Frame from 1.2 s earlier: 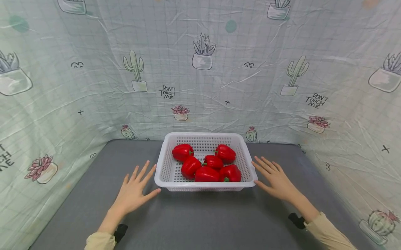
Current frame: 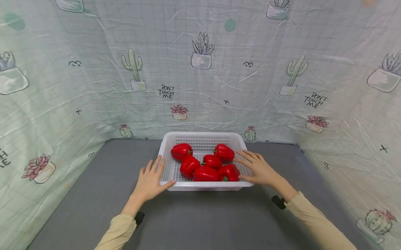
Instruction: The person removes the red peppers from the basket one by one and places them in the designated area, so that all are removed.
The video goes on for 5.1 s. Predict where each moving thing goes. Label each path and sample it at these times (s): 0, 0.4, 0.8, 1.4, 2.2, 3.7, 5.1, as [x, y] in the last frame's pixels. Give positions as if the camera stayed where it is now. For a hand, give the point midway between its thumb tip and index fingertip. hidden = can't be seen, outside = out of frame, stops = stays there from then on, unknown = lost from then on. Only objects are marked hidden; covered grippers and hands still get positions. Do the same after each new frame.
red bell pepper: [229, 173] [229, 173] [229, 173] [229, 173] [225, 173] [233, 162] [255, 148]
right hand: [236, 170] [231, 173] [230, 174] [227, 174] [222, 174] [227, 165] [253, 150]

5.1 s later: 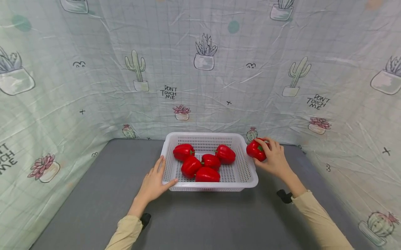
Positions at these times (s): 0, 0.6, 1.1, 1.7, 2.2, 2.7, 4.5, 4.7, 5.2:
right hand: [255, 151] [261, 148] [261, 146] [259, 147] [257, 148] [257, 147] [256, 145] [253, 145] [242, 141]

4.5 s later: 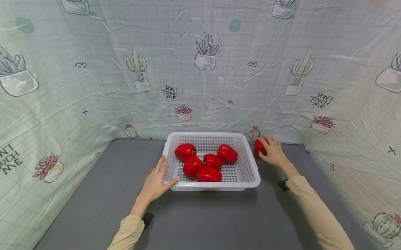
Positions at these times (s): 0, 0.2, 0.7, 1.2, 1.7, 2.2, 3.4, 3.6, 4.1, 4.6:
right hand: [258, 145] [255, 145] [243, 140] [230, 137] [221, 139] [218, 147] [221, 155] stops

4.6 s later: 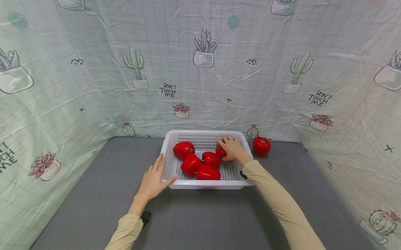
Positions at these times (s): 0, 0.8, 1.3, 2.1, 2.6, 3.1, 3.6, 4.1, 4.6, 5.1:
red bell pepper: [224, 150] [224, 143] [229, 141] [245, 140] [256, 141] [272, 141] [282, 143] [287, 145] [283, 148] [280, 150]
right hand: [219, 152] [218, 146] [224, 143] [239, 142] [251, 142] [267, 142] [276, 142] [282, 143] [278, 145] [275, 148]

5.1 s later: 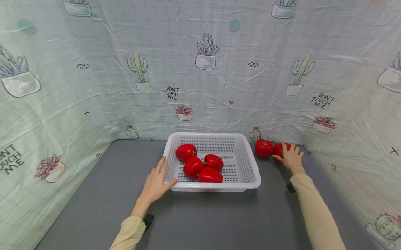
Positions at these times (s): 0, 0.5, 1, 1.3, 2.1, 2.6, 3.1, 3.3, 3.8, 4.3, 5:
right hand: [277, 149] [281, 154] [280, 153] [280, 152] [274, 148] [265, 141] [252, 137] [245, 135] [221, 135] [207, 143] [206, 154]

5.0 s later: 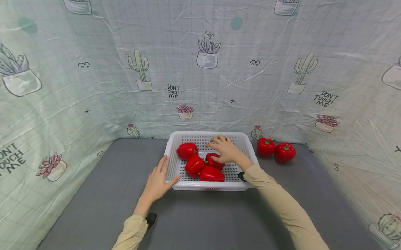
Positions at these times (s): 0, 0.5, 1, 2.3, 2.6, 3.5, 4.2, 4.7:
red bell pepper: [215, 161] [215, 161] [215, 160] [216, 158] [216, 157] [216, 155] [223, 153] [237, 154]
right hand: [207, 153] [207, 159] [207, 161] [211, 160] [211, 160] [212, 156] [221, 154] [233, 156]

